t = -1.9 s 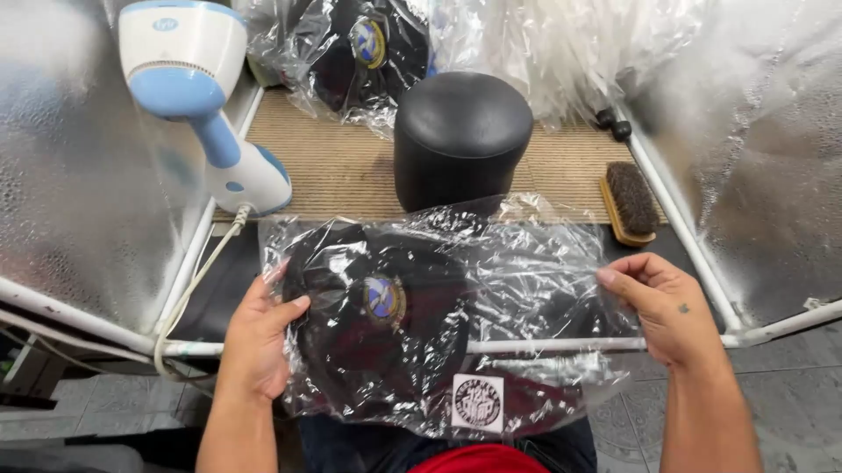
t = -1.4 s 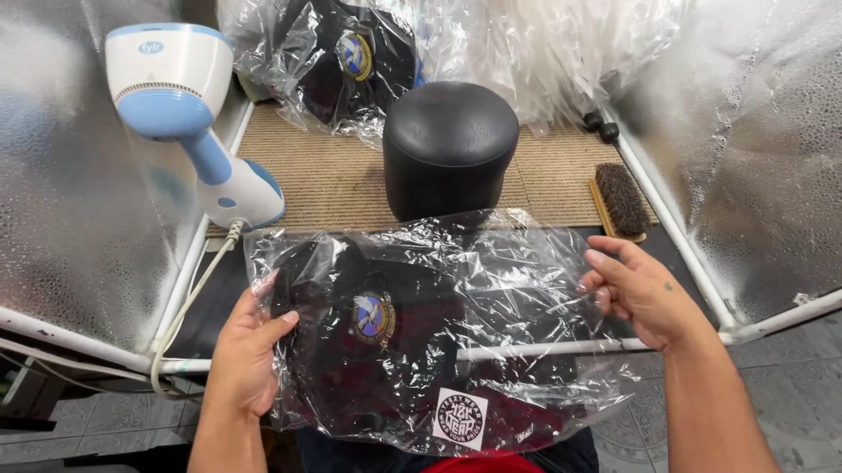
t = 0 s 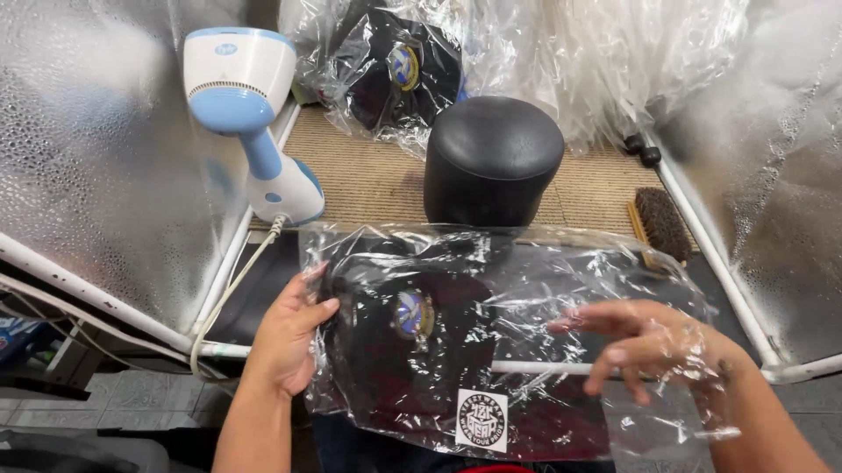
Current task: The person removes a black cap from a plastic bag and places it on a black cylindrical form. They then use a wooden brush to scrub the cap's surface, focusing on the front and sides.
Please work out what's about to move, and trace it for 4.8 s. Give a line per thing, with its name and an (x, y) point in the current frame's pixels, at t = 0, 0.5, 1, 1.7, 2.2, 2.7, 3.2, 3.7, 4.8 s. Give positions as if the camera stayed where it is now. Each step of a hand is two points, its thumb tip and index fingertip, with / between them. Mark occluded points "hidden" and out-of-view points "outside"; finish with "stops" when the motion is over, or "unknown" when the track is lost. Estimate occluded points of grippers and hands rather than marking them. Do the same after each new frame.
black cap with embroidered badge: (408, 331) (522, 307) (587, 282) (671, 330) (738, 358) (567, 165) (519, 246) (545, 291) (506, 174)
clear plastic bag with logo sticker: (507, 342) (487, 335) (519, 326) (448, 304) (420, 305) (456, 225) stops
left hand: (336, 301)/(331, 265) (321, 300)/(321, 271) (358, 294)/(277, 236) (380, 346)/(384, 333) (361, 339)/(371, 335) (480, 253)/(459, 210) (457, 258)/(463, 217) (470, 280)/(471, 251) (459, 82)/(449, 105)
right hand: (608, 358)/(563, 317) (571, 267)/(552, 239) (660, 240)/(659, 219) (758, 276)/(759, 255) (815, 293)/(801, 268) (628, 270)/(648, 226) (621, 152)/(547, 177) (519, 291)/(527, 289) (506, 71)/(498, 63)

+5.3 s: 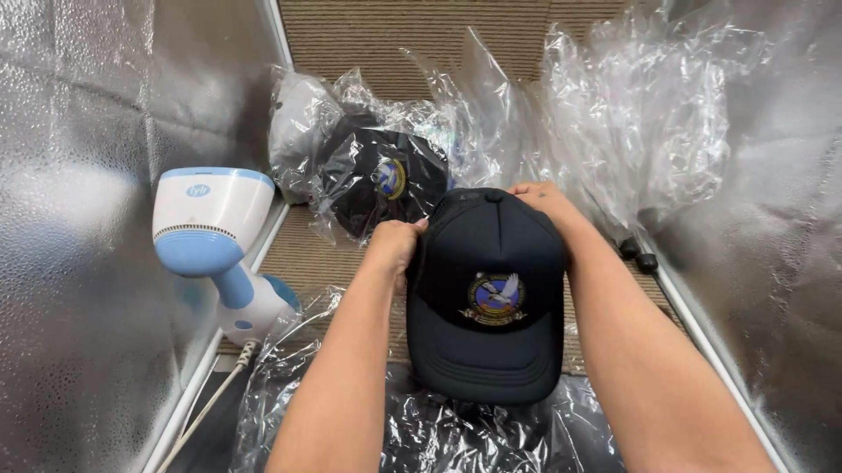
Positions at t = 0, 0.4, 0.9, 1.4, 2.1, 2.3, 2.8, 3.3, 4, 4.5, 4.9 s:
black cap with embroidered badge: (487, 292) (491, 302) (490, 308) (487, 313) (489, 311) (487, 309) (484, 323) (483, 320) (481, 325) (481, 273) (479, 281)
clear plastic bag with logo sticker: (428, 423) (428, 423) (428, 423) (428, 423) (428, 423) (428, 423) (428, 423) outside outside outside outside
left hand: (437, 222)/(429, 230) (428, 224)/(425, 234) (429, 227)/(425, 235) (424, 230)/(420, 240) (529, 434)/(460, 396) (495, 404)/(507, 369) (499, 422)/(512, 386) (349, 467)/(347, 420) outside/(451, 417) outside/(454, 413) (445, 426)/(430, 422)
right hand: (504, 209)/(499, 207) (521, 218)/(520, 210) (523, 213)/(519, 220) (521, 222)/(518, 217) (521, 221)/(513, 225) (499, 211)/(490, 220) (513, 223)/(504, 234) (571, 397)/(560, 352) (538, 326)/(531, 329) (539, 295)/(537, 295) outside

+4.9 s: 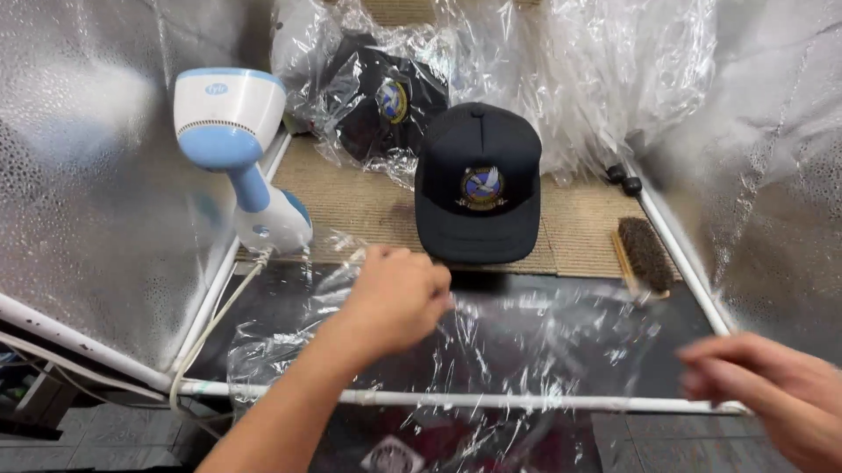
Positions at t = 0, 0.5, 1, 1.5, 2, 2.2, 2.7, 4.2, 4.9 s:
black cap with embroidered badge: (478, 183) (478, 183) (478, 183) (478, 183) (478, 183) (478, 183) (478, 183) (478, 183) (497, 278)
clear plastic bag with logo sticker: (441, 361) (513, 286) (486, 320) (490, 344) (517, 347) (633, 313) (830, 158) hidden hidden
left hand: (450, 299)/(436, 300) (405, 293)/(393, 294) (347, 371)/(288, 312) (346, 406)/(342, 394) (380, 236)/(341, 192) (596, 358)/(546, 228) (655, 92)/(669, 50) (435, 164)/(410, 154) (420, 276)/(417, 266)
right hand: (711, 370)/(681, 360) (661, 332)/(642, 312) (635, 347)/(651, 301) (636, 423)/(638, 356) (656, 374)/(628, 355) (783, 394)/(729, 329) (817, 270)/outside (593, 106)/(601, 110) (582, 220)/(556, 231)

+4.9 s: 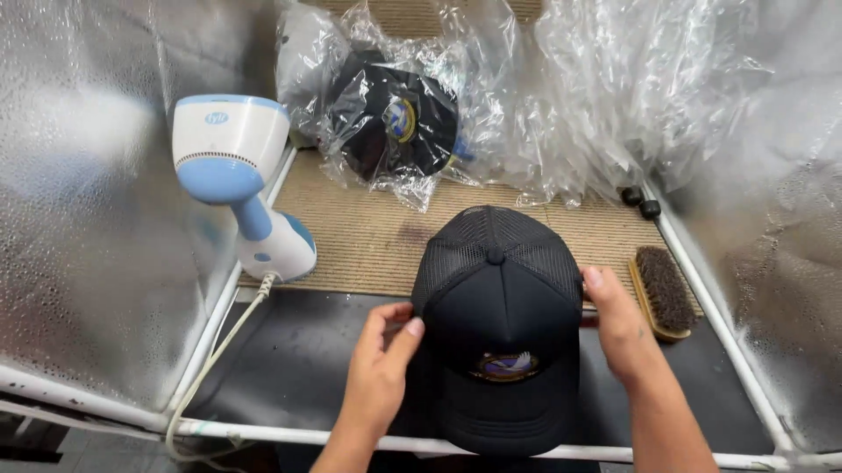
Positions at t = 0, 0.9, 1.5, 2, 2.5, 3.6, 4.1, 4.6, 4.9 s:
black cap with embroidered badge: (499, 328) (480, 334) (481, 338) stops
wooden bristle brush: (662, 293) (662, 293) (662, 293) (662, 293) (662, 293) (497, 246) (499, 232) (500, 220) (544, 215)
left hand: (415, 325)/(413, 310) (414, 371)/(405, 343) (421, 373)/(400, 337) (423, 374)/(405, 338) (438, 430)/(380, 360) (535, 377)/(505, 336) (533, 379)/(508, 336) (529, 375)/(503, 335) (524, 383)/(510, 337)
right hand: (594, 269)/(565, 276) (559, 301)/(552, 279) (556, 300)/(553, 279) (513, 228)/(503, 238) (614, 263)/(670, 230) (509, 276)/(497, 237) (532, 245)/(526, 262) (511, 218)/(505, 200) (551, 211)/(546, 198)

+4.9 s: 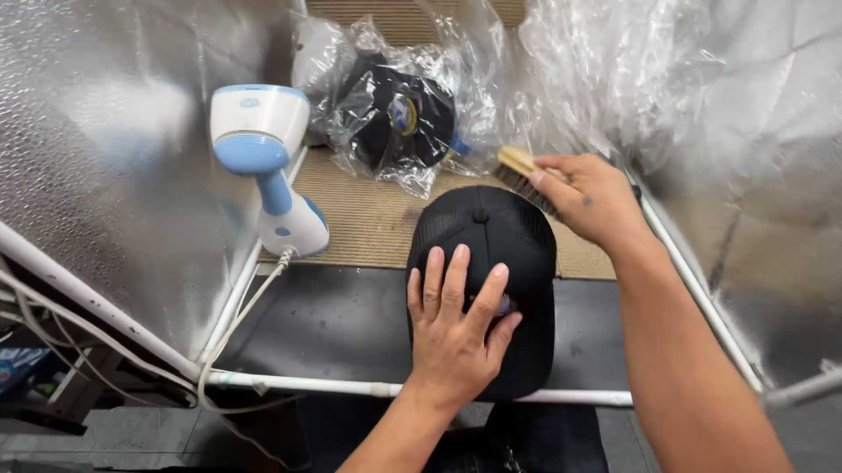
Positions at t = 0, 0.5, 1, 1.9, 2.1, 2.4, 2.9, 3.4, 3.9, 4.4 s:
wooden bristle brush: (531, 180) (529, 188) (519, 178) (544, 210) (564, 273) (567, 286) (527, 183) (561, 247) (575, 264) (540, 204)
left hand: (518, 312)/(504, 270) (505, 322)/(490, 272) (504, 315)/(489, 276) (505, 315)/(487, 275) (506, 314)/(489, 273) (514, 304)/(492, 272) (512, 301)/(491, 273) (510, 304)/(491, 275) (511, 305)/(491, 275) (495, 304)/(411, 249)
right hand: (537, 173)/(532, 168) (525, 186)/(526, 182) (528, 168)/(528, 164) (557, 208)/(556, 187) (571, 263)/(561, 257) (573, 275)/(567, 270) (535, 180)/(534, 171) (530, 214)/(530, 229) (562, 238)/(560, 241) (528, 190)/(523, 192)

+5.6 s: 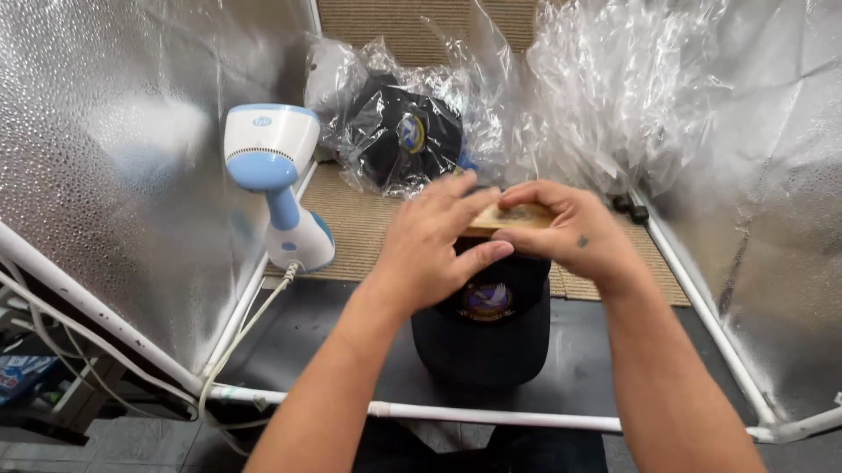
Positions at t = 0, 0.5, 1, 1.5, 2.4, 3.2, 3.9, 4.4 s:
wooden bristle brush: (507, 221) (431, 188) (403, 234) (457, 178) (414, 239) (408, 236) (419, 239) (419, 193)
left hand: (510, 251)/(499, 193) (428, 189)/(419, 188) (418, 208)/(411, 217) (460, 176)/(477, 178) (414, 249)/(398, 223) (402, 246)/(390, 228) (415, 248)/(404, 228) (411, 201)/(401, 187)
right hand: (494, 237)/(502, 204) (500, 265)/(528, 226) (487, 276)/(518, 230) (497, 282)/(522, 239) (511, 249)/(529, 238) (513, 246)/(531, 235) (516, 247)/(532, 236) (513, 252)/(535, 223)

